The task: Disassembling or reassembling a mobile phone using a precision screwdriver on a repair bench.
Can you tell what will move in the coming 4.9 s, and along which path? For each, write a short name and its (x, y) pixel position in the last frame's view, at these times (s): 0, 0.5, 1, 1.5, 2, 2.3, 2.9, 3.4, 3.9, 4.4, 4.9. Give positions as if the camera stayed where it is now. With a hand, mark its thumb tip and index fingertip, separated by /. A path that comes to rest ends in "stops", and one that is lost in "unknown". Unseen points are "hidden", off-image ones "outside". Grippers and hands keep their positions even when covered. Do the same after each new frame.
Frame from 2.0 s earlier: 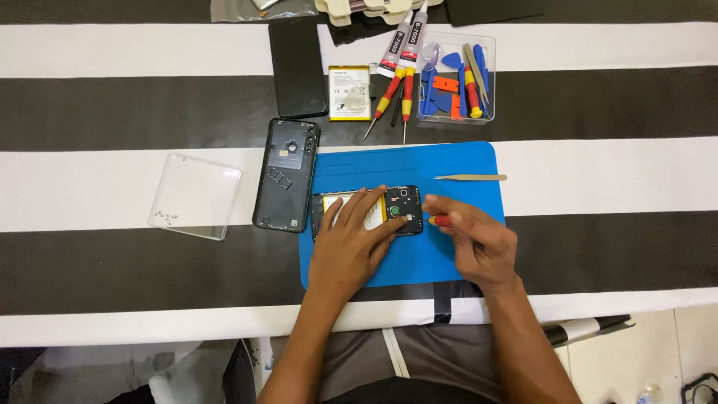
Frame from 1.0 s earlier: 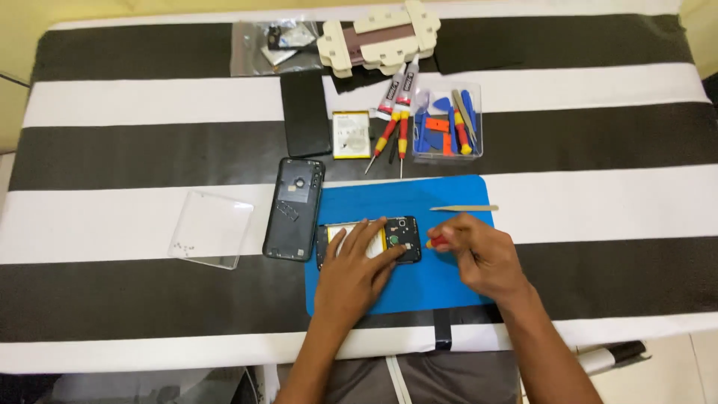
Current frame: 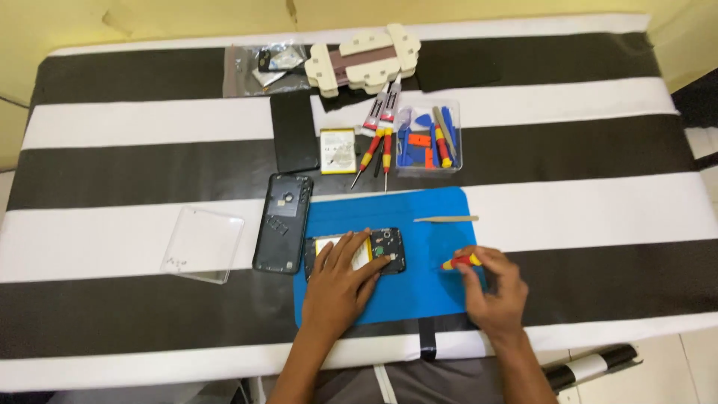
red and yellow precision screwdriver: (461, 261) (471, 248) (469, 246) (468, 248) (469, 247) (468, 248) (467, 250) (469, 249) (468, 248) (466, 268) (468, 273)
left hand: (376, 275)/(387, 258) (365, 278)/(376, 259) (176, 262)/(163, 252) (178, 267)/(174, 267) (175, 259)/(172, 259) (188, 257)/(184, 262) (180, 248)/(170, 234) (182, 251)/(169, 232) (218, 248)/(199, 228) (382, 258)/(373, 234) (390, 268)/(381, 241)
right hand: (461, 267)/(476, 253) (453, 267)/(492, 228) (454, 262)/(489, 222) (454, 262)/(486, 223) (453, 263)/(486, 223) (454, 264)/(488, 224) (452, 264)/(486, 226) (455, 264)/(488, 225) (454, 264)/(489, 224) (442, 273)/(503, 257) (443, 276)/(512, 267)

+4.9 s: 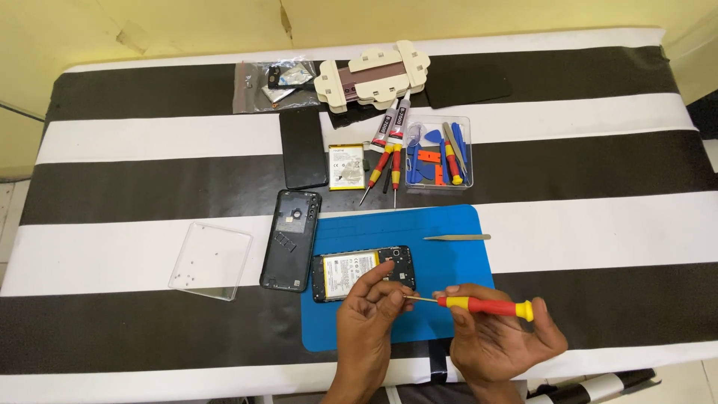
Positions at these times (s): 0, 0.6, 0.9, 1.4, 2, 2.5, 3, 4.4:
red and yellow precision screwdriver: (482, 305) (474, 313) (471, 300) (485, 285) (449, 280) (445, 279) (432, 292) (419, 281)
left hand: (399, 293)/(391, 263) (397, 297)/(377, 265) (396, 298)/(376, 266) (371, 294)/(381, 273) (385, 310)/(400, 290) (383, 310)/(399, 291) (384, 311)/(398, 290) (343, 291)/(359, 269)
right hand: (456, 306)/(529, 302) (444, 309)/(513, 320) (448, 308)/(507, 295) (466, 292)/(505, 272) (439, 292)/(470, 269) (440, 287)/(471, 261) (427, 296)/(439, 279) (416, 292)/(412, 283)

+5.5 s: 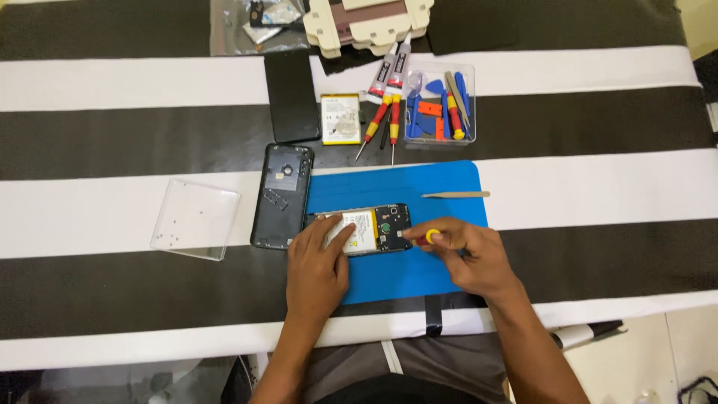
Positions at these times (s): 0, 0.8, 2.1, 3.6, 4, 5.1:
red and yellow precision screwdriver: (426, 238) (430, 233) (430, 239) (471, 226) (476, 190) (448, 217)
opened phone with exposed battery: (359, 231) (359, 231) (359, 231) (358, 233) (358, 234) (383, 250)
left hand: (338, 251)/(354, 227) (338, 252)/(354, 228) (338, 252)/(354, 228) (359, 260)/(356, 217) (355, 266)/(351, 204) (343, 234)/(341, 207)
right hand: (426, 238)/(430, 248) (432, 230)/(441, 242) (433, 235)/(438, 252) (461, 225)/(485, 227) (470, 194)/(497, 169) (448, 217)/(477, 204)

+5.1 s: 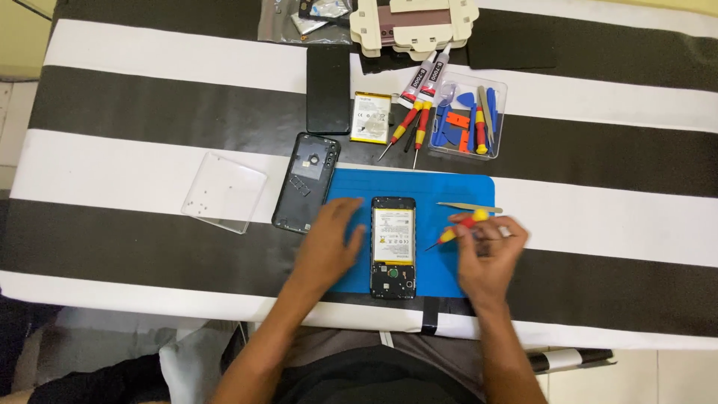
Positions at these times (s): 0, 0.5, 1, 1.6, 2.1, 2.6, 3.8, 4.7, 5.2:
red and yellow precision screwdriver: (461, 227) (466, 202) (472, 204) (466, 208) (468, 208) (482, 239) (476, 281) (497, 273) (465, 206)
left hand: (360, 226)/(362, 201) (219, 186)/(217, 179) (223, 188)/(218, 183) (224, 196)/(230, 186) (235, 190)/(229, 172) (376, 238)/(370, 204) (391, 238)/(391, 220) (404, 249)/(404, 214) (392, 236)/(401, 211)
right hand: (461, 226)/(491, 218) (467, 202)/(500, 190) (475, 203)/(505, 188) (468, 207)/(500, 190) (468, 208)/(497, 192) (480, 245)/(514, 223) (471, 286)/(522, 283) (494, 283)/(542, 276) (461, 207)/(490, 194)

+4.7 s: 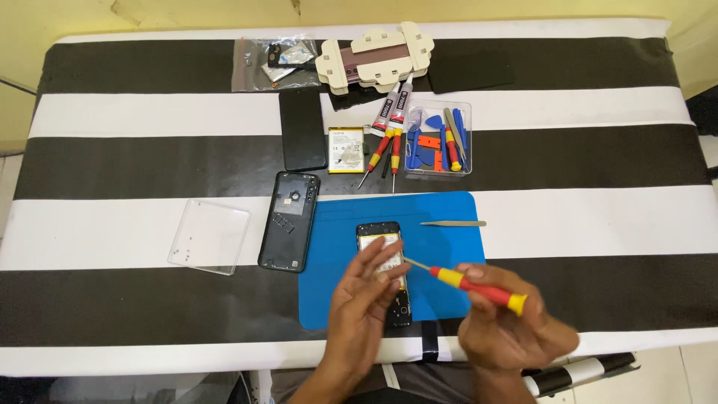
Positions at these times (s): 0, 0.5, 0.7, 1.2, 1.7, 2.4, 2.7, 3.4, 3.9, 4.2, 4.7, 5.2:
red and yellow precision screwdriver: (476, 287) (441, 223) (436, 220) (436, 229) (432, 229) (424, 231) (418, 229) (415, 232) (407, 230) (411, 232) stops
left hand: (387, 274)/(384, 239) (379, 263)/(384, 236) (379, 265)/(387, 242) (368, 281)/(382, 256) (371, 284)/(382, 258) (370, 283)/(382, 258) stops
right hand: (476, 298)/(518, 285) (439, 226)/(463, 208) (434, 222)/(454, 204) (434, 234)/(455, 217) (429, 236)/(446, 218) (426, 238)/(432, 222) (419, 241)/(426, 218) (410, 242)/(420, 219) (409, 241)/(400, 231) (420, 235)/(412, 226) (411, 244)/(422, 227) (416, 227)/(412, 223)

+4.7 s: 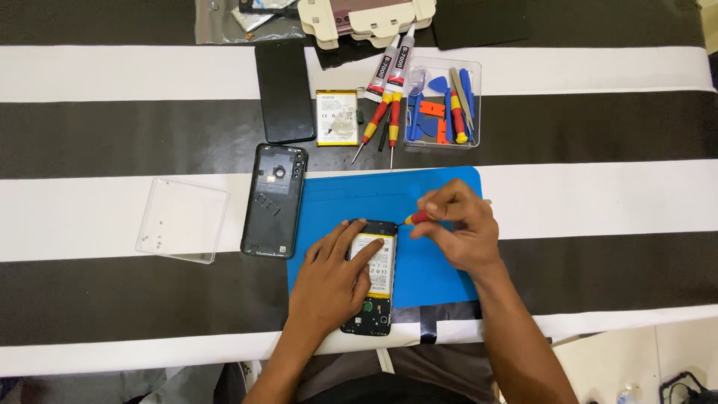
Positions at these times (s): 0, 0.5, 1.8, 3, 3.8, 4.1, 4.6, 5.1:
left hand: (362, 267)/(382, 243) (364, 265)/(381, 242) (363, 266)/(382, 242) (363, 266)/(382, 240) (363, 266)/(383, 242) (363, 266)/(383, 241) (363, 267)/(381, 242) (412, 221)/(402, 218)
right hand: (413, 230)/(426, 212) (420, 212)/(417, 209) (404, 230)/(414, 219) (408, 218)/(400, 206) (407, 222)/(413, 197) (400, 224)/(397, 205) (412, 212)/(398, 210) (411, 213)/(409, 210)

